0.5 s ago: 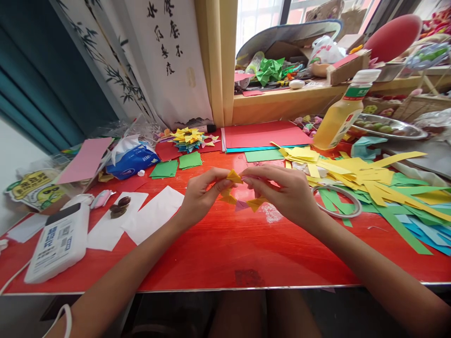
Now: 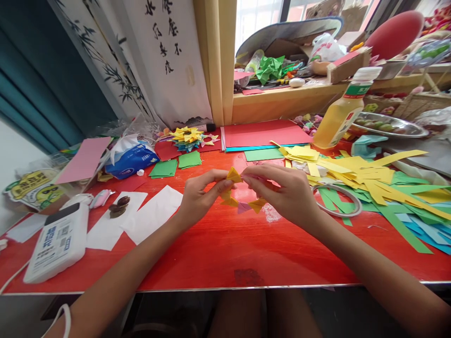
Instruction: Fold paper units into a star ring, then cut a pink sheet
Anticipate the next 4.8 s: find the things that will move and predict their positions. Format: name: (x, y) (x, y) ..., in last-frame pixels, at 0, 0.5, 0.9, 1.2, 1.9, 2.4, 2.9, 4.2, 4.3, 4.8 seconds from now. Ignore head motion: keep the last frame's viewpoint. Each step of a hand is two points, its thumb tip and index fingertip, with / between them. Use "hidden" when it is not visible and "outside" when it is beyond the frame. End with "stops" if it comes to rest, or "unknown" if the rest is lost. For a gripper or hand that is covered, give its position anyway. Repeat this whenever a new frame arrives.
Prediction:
left hand: (230, 184)/(235, 179) (231, 182)/(235, 179) (231, 182)/(236, 179) (232, 183)/(235, 181) (232, 185)/(237, 182) (232, 185)/(236, 185) (232, 187)/(235, 187) (236, 192)/(238, 192) stops
right hand: (250, 179)/(241, 179) (250, 180)/(242, 180) (248, 180)/(241, 181) (247, 180)/(242, 181) (246, 181)/(243, 181) (247, 182)/(243, 183) (247, 182)/(242, 183) (248, 186)/(236, 176) stops

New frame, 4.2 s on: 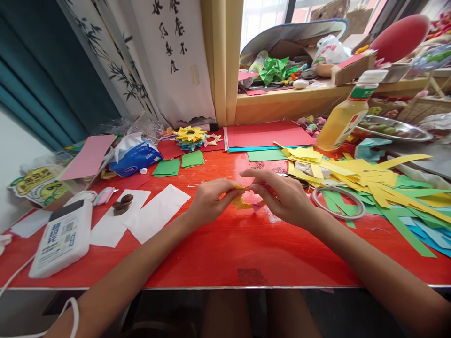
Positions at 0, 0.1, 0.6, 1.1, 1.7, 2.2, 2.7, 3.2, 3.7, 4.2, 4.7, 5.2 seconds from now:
right hand: (254, 186)/(242, 176) (253, 186)/(243, 177) (255, 188)/(243, 178) (255, 188)/(245, 168) (255, 191)/(244, 179) (255, 194)/(237, 177) (259, 190)/(243, 174) (262, 195)/(240, 187) (261, 194)/(242, 188) (258, 194)/(244, 184) (257, 195)/(245, 185) (255, 197)/(243, 188)

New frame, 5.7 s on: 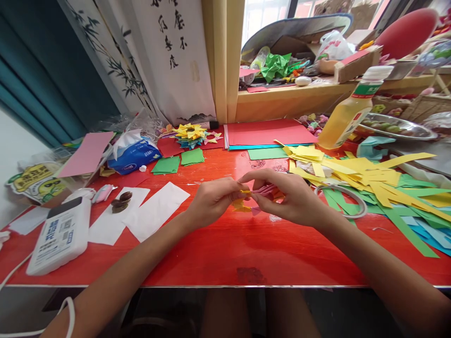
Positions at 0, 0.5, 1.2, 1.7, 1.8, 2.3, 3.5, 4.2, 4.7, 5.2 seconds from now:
right hand: (254, 196)/(242, 184) (256, 198)/(243, 183) (257, 199)/(243, 184) (259, 198)/(243, 183) (259, 198)/(243, 183) (259, 197)/(243, 183) (257, 190)/(242, 178) (257, 188)/(243, 174) (252, 184)/(252, 182) (254, 187)/(254, 186)

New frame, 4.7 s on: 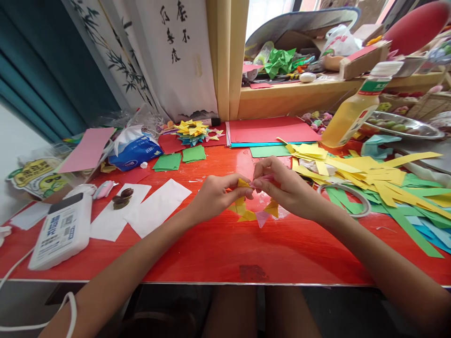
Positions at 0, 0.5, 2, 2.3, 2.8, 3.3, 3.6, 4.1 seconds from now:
left hand: (252, 190)/(253, 192) (254, 191)/(253, 188) (249, 182)/(255, 172) (248, 180)/(250, 168) (248, 188)/(254, 175) (247, 191)/(255, 174) (247, 190)/(254, 173) (248, 188)/(252, 172)
right hand: (256, 181)/(256, 179) (257, 184)/(258, 184) (255, 178)/(256, 181) (257, 180)/(257, 184) (263, 195)/(256, 186) (265, 189)/(262, 187) (263, 191)/(263, 193) (259, 187)/(259, 189)

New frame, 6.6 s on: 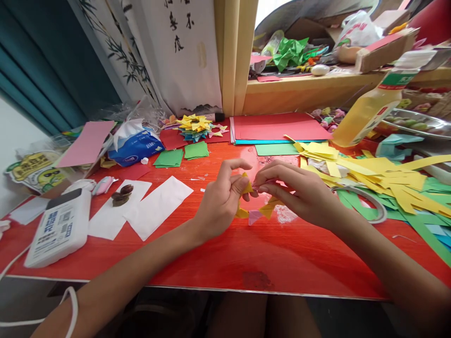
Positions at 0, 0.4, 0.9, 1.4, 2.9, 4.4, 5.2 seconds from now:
yellow and pink paper star ring: (254, 198) (255, 198) (259, 196) (262, 193) (263, 194) (263, 198) (261, 205)
left hand: (250, 178)/(250, 170) (251, 180)/(253, 171) (252, 189)/(264, 167) (250, 189)/(264, 164) (250, 189)/(265, 168) (254, 192)/(265, 167) (256, 194)/(263, 172)

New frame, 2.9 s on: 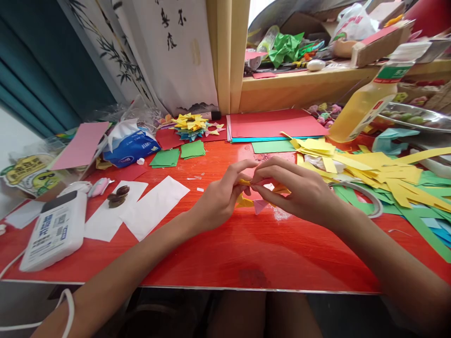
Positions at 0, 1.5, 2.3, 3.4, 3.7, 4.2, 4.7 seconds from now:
yellow and pink paper star ring: (256, 192) (258, 196) (256, 203) (245, 191) (248, 189) (246, 191) (244, 200)
left hand: (245, 187)/(259, 166) (249, 190)/(259, 165) (250, 192)/(258, 170) (237, 173)/(234, 171) (235, 174)/(234, 175) (236, 174)/(235, 174) (240, 177)/(239, 180)
right hand: (261, 187)/(255, 187) (259, 183)/(256, 187) (259, 190)/(248, 183) (254, 172)/(250, 180) (256, 169)/(250, 170) (255, 171)/(248, 173) (252, 178)/(246, 181)

